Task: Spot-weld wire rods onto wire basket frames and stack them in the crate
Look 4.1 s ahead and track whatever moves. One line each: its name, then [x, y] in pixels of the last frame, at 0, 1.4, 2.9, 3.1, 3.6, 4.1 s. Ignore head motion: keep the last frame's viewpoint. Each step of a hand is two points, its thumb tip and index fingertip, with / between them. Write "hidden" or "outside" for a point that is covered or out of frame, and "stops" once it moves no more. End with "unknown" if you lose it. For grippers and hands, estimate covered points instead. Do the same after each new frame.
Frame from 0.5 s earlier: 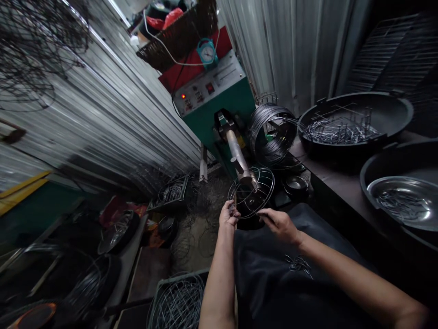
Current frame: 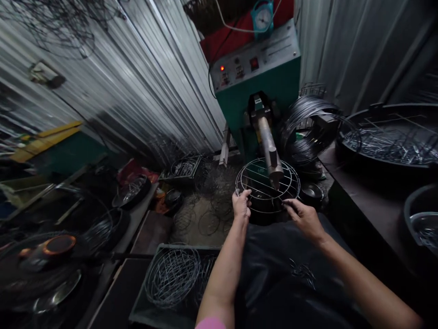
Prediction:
right hand: [284, 205]/[281, 203] [281, 199]/[280, 199] [271, 204]/[271, 204] [275, 203]/[274, 203] [279, 202]/[279, 203] [279, 197]/[279, 197]

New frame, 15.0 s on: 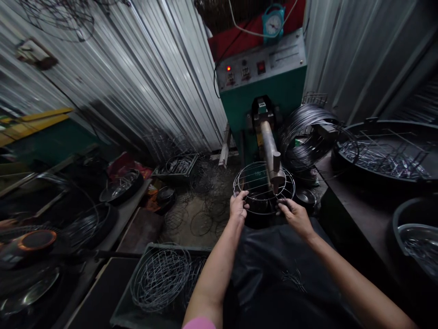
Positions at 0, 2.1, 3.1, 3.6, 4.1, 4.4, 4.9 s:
right hand: [278, 203]/[276, 203] [277, 207]/[276, 207] [290, 206]/[286, 205] [317, 245]/[312, 239] [307, 244]/[308, 243] [302, 230]/[303, 226] [300, 226]/[296, 221]

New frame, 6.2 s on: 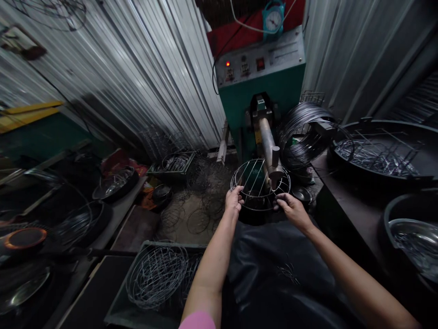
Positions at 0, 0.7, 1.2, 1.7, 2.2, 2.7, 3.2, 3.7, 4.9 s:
right hand: [277, 198]/[275, 199] [294, 210]/[290, 208] [282, 209]/[279, 208] [276, 201]/[275, 201] [277, 198]/[274, 198] [277, 198]/[275, 198] [291, 222]/[288, 216] [292, 270]/[289, 269] [309, 258]/[306, 262]

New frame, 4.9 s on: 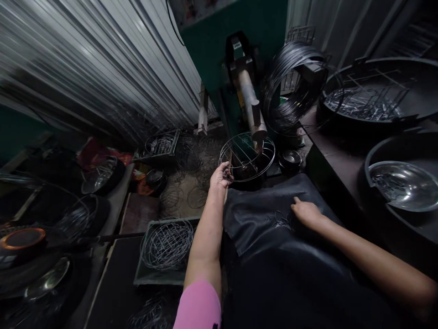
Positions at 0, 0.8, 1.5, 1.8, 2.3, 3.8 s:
left hand: [229, 162]/[225, 168] [229, 162]/[224, 168] [228, 159]/[220, 162] [228, 159]/[220, 161] [228, 159]/[219, 161] [231, 164]/[222, 167]
right hand: [298, 209]/[295, 212] [300, 210]/[299, 210] [264, 162]/[262, 162] [263, 166]/[262, 167] [259, 164]/[260, 164] [264, 169]/[264, 169]

